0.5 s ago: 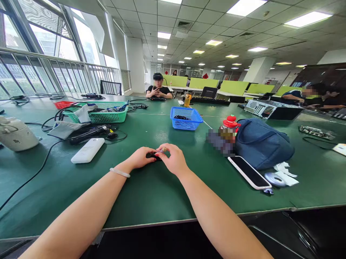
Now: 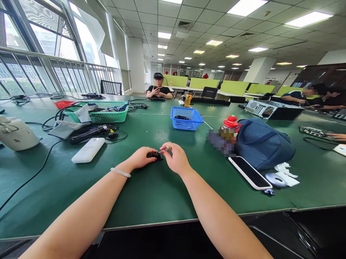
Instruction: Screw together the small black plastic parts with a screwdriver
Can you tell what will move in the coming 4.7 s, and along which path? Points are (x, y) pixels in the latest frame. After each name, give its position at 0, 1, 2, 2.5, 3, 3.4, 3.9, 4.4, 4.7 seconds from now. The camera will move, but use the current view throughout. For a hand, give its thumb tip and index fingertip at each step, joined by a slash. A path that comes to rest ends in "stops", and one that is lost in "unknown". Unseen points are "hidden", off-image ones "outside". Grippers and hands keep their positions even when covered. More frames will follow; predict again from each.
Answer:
small screwdriver: (165, 150) (165, 151) (158, 160) (161, 157) (172, 148) (173, 147) (169, 149) stops
left hand: (156, 159)/(159, 154) (156, 159)/(159, 155) (156, 160)/(159, 156) (157, 159)/(159, 154) (156, 163)/(159, 153) (156, 159)/(157, 147) (157, 161)/(160, 150) (157, 163)/(160, 152) (157, 163)/(160, 153)
right hand: (163, 150)/(162, 150) (163, 152)/(161, 154) (157, 161)/(154, 163) (160, 156)/(156, 158) (171, 143)/(172, 146) (172, 143)/(172, 146) (167, 146)/(167, 149) stops

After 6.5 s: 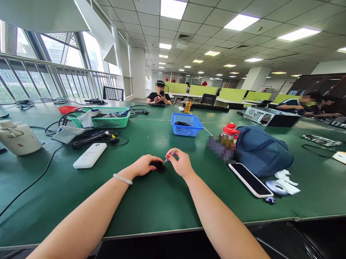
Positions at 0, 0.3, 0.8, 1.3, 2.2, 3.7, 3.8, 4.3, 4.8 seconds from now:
left hand: (155, 168)/(163, 162) (154, 168)/(163, 162) (153, 168)/(163, 162) (155, 170)/(163, 163) (158, 173)/(164, 163) (160, 173)/(165, 162) (160, 172)/(165, 162) (159, 173)/(165, 160) (158, 167)/(162, 157)

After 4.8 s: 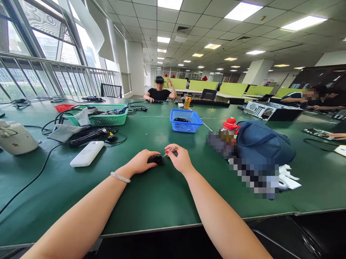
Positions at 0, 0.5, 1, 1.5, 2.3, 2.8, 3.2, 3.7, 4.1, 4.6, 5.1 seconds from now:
small screwdriver: (168, 152) (169, 152) (179, 147) (164, 154) (169, 152) stops
left hand: (156, 164)/(160, 154) (157, 163)/(160, 153) (150, 155)/(149, 149) (160, 165)/(161, 155) (120, 153)/(123, 148) (117, 149)/(119, 148) (111, 149)/(111, 141) (112, 149)/(108, 149) (108, 154)/(108, 151) (107, 155)/(108, 150) unknown
right hand: (168, 150)/(166, 150) (167, 148)/(168, 151) (176, 146)/(174, 149) (162, 154)/(162, 155) (167, 150)/(167, 152) stops

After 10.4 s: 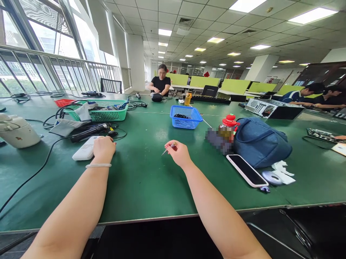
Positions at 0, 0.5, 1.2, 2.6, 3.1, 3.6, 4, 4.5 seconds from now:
small black plastic assembly: hidden hidden hidden (116, 144) (140, 149) (150, 154) stops
left hand: (114, 143)/(112, 142) (115, 143)/(116, 142) (112, 146)/(112, 144) (116, 147)/(119, 141) (140, 154)/(148, 146) (152, 159)/(158, 149) stops

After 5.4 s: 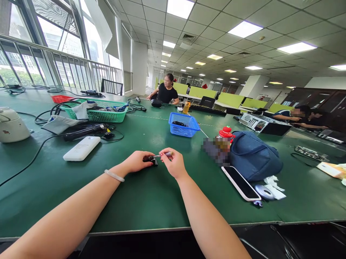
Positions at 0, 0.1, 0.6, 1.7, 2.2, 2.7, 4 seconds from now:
small screwdriver: (162, 155) (161, 155) (161, 160) (155, 174) (164, 158) (148, 170) (152, 163)
left hand: (152, 164)/(155, 157) (153, 163)/(156, 158) (153, 161)/(155, 158) (151, 164)/(155, 159) (152, 163)/(156, 159) (149, 163)/(154, 157) (150, 165)/(148, 166)
right hand: (161, 153)/(160, 156) (161, 154)/(160, 156) (157, 160)/(152, 162) (151, 172)/(146, 176) (160, 155)/(155, 156) (147, 176)/(138, 176) (145, 164)/(145, 164)

